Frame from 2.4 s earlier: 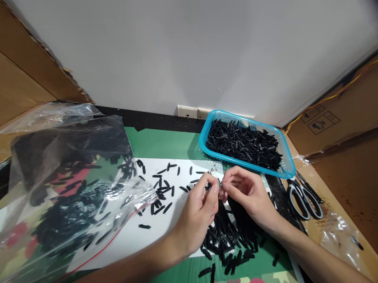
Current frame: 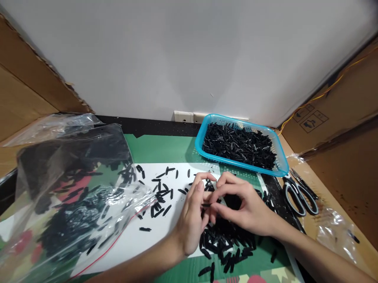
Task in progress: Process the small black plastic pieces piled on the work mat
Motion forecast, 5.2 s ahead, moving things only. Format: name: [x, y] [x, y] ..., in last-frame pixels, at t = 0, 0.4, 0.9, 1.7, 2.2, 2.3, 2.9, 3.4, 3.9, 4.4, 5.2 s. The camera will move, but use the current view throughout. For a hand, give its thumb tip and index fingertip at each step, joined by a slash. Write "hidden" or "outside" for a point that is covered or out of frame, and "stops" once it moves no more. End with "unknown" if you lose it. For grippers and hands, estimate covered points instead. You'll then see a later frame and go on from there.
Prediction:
handful of small black plastic pieces: hidden hidden hidden hidden [195, 219] [195, 222] [201, 227] [201, 203] [199, 206] [196, 202] hidden
left hand: [204, 179]/[214, 183] [215, 181]/[213, 199] [215, 183]/[215, 198] [199, 176]/[212, 173] [204, 173]/[218, 178] [207, 176]/[221, 181] [217, 189]/[220, 192] [211, 178]/[224, 172] [201, 169]/[219, 167] [209, 174]/[206, 193] [217, 185]/[210, 202]
right hand: [212, 204]/[210, 207] [217, 184]/[218, 188] [215, 187]/[216, 193] [208, 219]/[206, 217] [207, 234]/[198, 240] [206, 241]/[195, 248] [215, 208]/[209, 203] [215, 199]/[211, 196] [219, 195]/[216, 199] [226, 184]/[228, 183] [215, 197]/[221, 188]

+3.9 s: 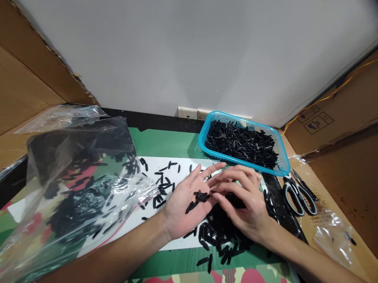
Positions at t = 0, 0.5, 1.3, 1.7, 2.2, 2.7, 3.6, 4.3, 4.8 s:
left hand: [203, 164]/[221, 163] [210, 169]/[207, 187] [218, 180]/[211, 196] [215, 178]/[215, 195] [203, 171]/[215, 175] unknown
right hand: [220, 189]/[217, 193] [227, 179]/[229, 179] [216, 191]/[221, 183] [231, 173]/[225, 173] [211, 194]/[207, 194] [207, 201]/[202, 203] [219, 177]/[218, 177] [227, 177]/[224, 177] [231, 177]/[225, 178]

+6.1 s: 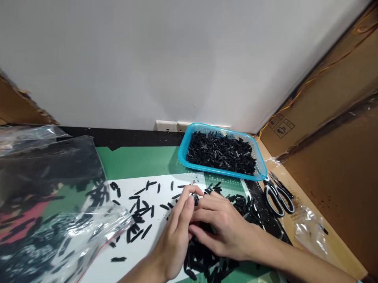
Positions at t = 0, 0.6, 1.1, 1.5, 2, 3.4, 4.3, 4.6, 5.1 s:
left hand: [196, 196]/[203, 194] [202, 198]/[211, 210] unknown
right hand: [192, 228]/[188, 230] [189, 239]/[191, 245] [188, 238]/[193, 243] [193, 229]/[193, 234] [202, 197]/[205, 203] [213, 195]/[208, 199] [192, 232]/[187, 231] [191, 233]/[186, 239] [198, 216]/[197, 218]

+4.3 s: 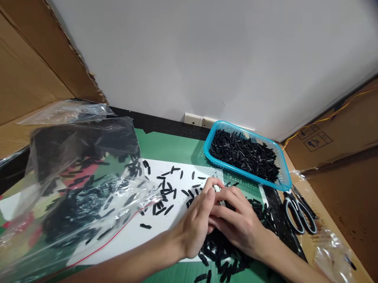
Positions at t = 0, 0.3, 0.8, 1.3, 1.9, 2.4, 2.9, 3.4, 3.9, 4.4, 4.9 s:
flat white stick: [228, 208] [228, 208] [228, 208] [228, 208] [228, 208] [222, 195] [250, 166] [274, 172] [277, 189] [271, 189] [272, 189]
small black plastic piece: hidden hidden [215, 204] [222, 188] [221, 187] [220, 185] [219, 186] [221, 188] [223, 188] stops
left hand: [215, 186]/[225, 193] [216, 187]/[229, 193] [217, 183]/[221, 197] [221, 186]/[216, 202] [219, 182]/[214, 201] [218, 182]/[215, 197] [218, 183]/[214, 200] [220, 184]/[214, 203] stops
right hand: [210, 217]/[206, 215] [209, 218]/[205, 222] [219, 204]/[218, 205] [225, 189]/[223, 190] [225, 188]/[226, 192] [223, 197]/[226, 202] [250, 173]/[251, 171] [263, 171]/[243, 175] [236, 186]/[238, 186] [233, 190]/[233, 189] [233, 189]/[233, 189]

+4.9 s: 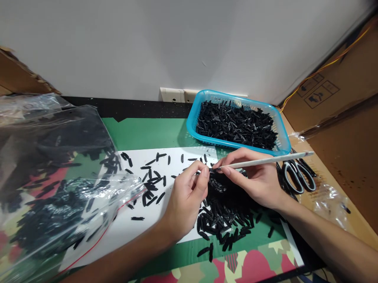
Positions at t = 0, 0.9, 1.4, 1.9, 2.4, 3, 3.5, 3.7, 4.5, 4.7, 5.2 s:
flat white stick: [264, 161] [266, 171] [266, 170] [267, 175] [248, 222] [266, 173] [265, 174] [265, 174] [264, 177] [260, 185] [251, 212]
right hand: [220, 169]/[221, 169] [221, 172]/[220, 173] [220, 172]/[221, 172] [220, 172]/[222, 178] [220, 181]/[215, 189] [221, 169]/[227, 174] [219, 173]/[221, 174] [218, 173]/[220, 174] [218, 175]/[219, 177] [219, 175]/[220, 182] [224, 175]/[217, 181]

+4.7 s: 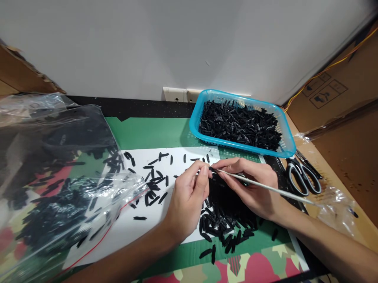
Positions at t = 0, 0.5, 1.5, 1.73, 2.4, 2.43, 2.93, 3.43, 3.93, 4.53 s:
flat white stick: [264, 186] [254, 214] [228, 201] stops
small black plastic piece: [212, 169] [213, 170] [217, 176] [215, 171] [213, 173] [213, 173] hidden hidden hidden hidden
left hand: [208, 165]/[210, 182] [211, 166]/[209, 185] [215, 171]/[213, 188] [212, 168]/[210, 187] [212, 169]/[208, 190] [212, 169]/[208, 190] [210, 166]/[210, 192] [197, 168]/[209, 162] [206, 166]/[214, 168] [217, 171]/[221, 183]
right hand: [222, 176]/[223, 182] [228, 176]/[220, 182] [216, 178]/[224, 188] [219, 178]/[221, 184] [220, 176]/[217, 180] [221, 175]/[219, 178] [233, 141]/[231, 131] [202, 200]/[196, 200] [201, 200]/[204, 203] [206, 196]/[201, 202]

